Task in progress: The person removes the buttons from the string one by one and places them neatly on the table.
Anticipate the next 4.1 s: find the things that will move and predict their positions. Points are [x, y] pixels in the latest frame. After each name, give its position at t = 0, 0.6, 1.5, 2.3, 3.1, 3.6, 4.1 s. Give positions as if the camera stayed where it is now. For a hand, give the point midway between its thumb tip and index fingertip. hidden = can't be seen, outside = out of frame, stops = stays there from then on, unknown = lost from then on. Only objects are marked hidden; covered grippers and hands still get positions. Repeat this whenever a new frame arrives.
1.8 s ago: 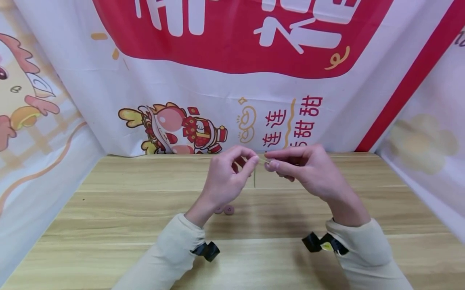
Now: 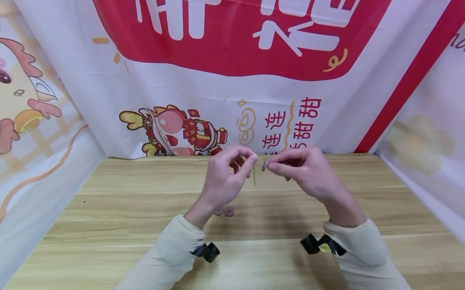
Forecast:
thin yellow-green string: [256, 162] [260, 169] [257, 166] [255, 161] [261, 154] stops
round mauve button: [264, 165] [267, 161] [265, 160] [260, 157] [255, 153] [252, 151] [248, 148]
left hand: [253, 158] [262, 164] [261, 162] [257, 158] [252, 154] [248, 151] [244, 148]
right hand: [264, 164] [265, 160] [264, 160] [266, 158] [270, 155] [273, 153] [275, 152]

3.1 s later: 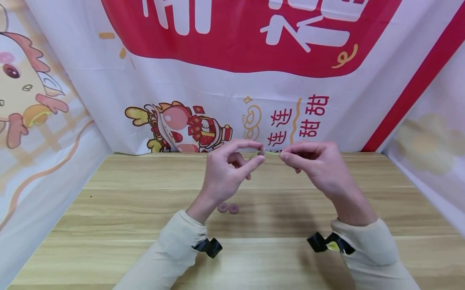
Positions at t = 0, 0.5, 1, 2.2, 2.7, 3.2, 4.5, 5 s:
thin yellow-green string: [267, 152] [266, 150] [267, 148] [277, 156] [279, 155] [282, 156] [279, 159] [277, 161]
round mauve button: [262, 151] [258, 149] [254, 145] [237, 135] [249, 149] [256, 168] [246, 206] [241, 206]
left hand: [258, 152] [254, 149] [250, 146] [233, 136] [247, 149] [255, 169] [245, 207] [241, 208]
right hand: [277, 153] [279, 152] [282, 150] [288, 147] [290, 146] [292, 146] [288, 149] [285, 151]

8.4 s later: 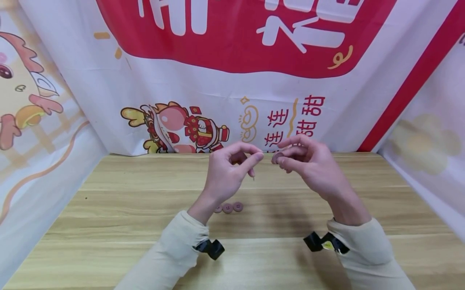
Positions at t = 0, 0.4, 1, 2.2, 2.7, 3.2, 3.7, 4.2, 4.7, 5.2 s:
thin yellow-green string: [264, 153] [265, 153] [263, 151] [259, 175] [256, 169] [257, 168] [256, 166] [256, 164] [268, 153] [260, 152]
round mauve button: [277, 159] [275, 161] [271, 165] [273, 161] [272, 159] [271, 159] [269, 158] [268, 158] [258, 152] [240, 153]
left hand: [258, 154] [258, 154] [255, 151] [269, 162] [268, 160] [267, 161] [266, 160] [266, 159] [256, 153] [239, 154]
right hand: [273, 153] [271, 158] [267, 164] [270, 157] [270, 158] [269, 157] [270, 157] [271, 156] [279, 150] [283, 148]

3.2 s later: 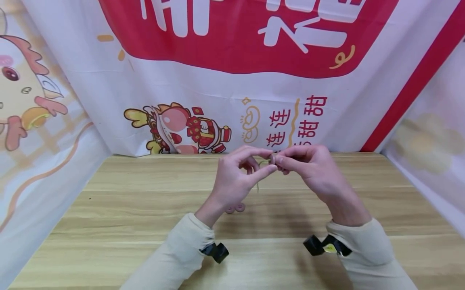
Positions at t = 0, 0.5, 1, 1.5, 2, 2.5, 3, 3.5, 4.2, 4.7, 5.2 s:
thin yellow-green string: [259, 168] [258, 167] [258, 164] [270, 153] [262, 152] [261, 152] [284, 158] [288, 160] [284, 161] [280, 162] [268, 170]
round mauve button: [272, 160] [271, 158] [270, 158] [260, 152] [242, 153] [226, 152] [237, 171] [253, 196] [251, 205] stops
left hand: [269, 161] [267, 160] [267, 159] [258, 153] [240, 154] [224, 153] [235, 172] [251, 198] [250, 207] [250, 206] [269, 163]
right hand: [271, 157] [271, 157] [272, 156] [281, 150] [285, 148] [291, 146] [297, 143] [300, 142] [296, 145] [290, 147] [277, 154]

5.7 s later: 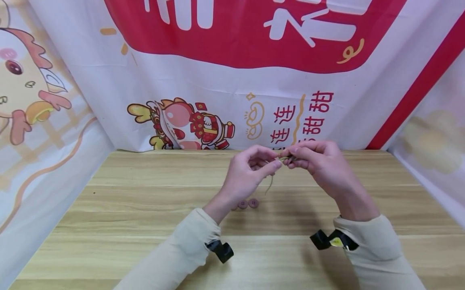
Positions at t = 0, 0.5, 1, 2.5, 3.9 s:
thin yellow-green string: [272, 172] [270, 170] [269, 169] [263, 161] [268, 168]
round mauve button: [288, 161] [282, 161] [279, 160] [277, 160] [275, 155]
left hand: [275, 159] [269, 155] [267, 153] [261, 148] [271, 156]
right hand: [281, 148] [276, 154] stops

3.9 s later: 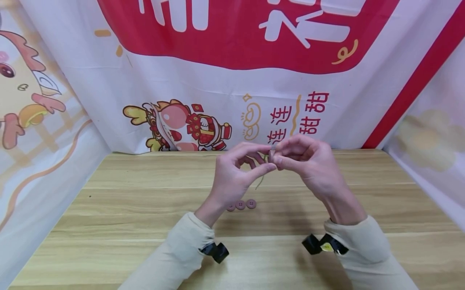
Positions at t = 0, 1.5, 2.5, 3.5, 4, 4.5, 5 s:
thin yellow-green string: [264, 169] [263, 170] [262, 159] [270, 143] [275, 141] [284, 138] [316, 148]
round mauve button: [272, 156] [268, 154] [265, 153] [254, 145] [251, 144] [244, 140] [242, 138]
left hand: [268, 157] [266, 155] [263, 153] [252, 146] [249, 144] [243, 140] [240, 139]
right hand: [270, 155] [272, 154] [280, 149] [296, 141] [303, 138] [317, 130] [321, 129]

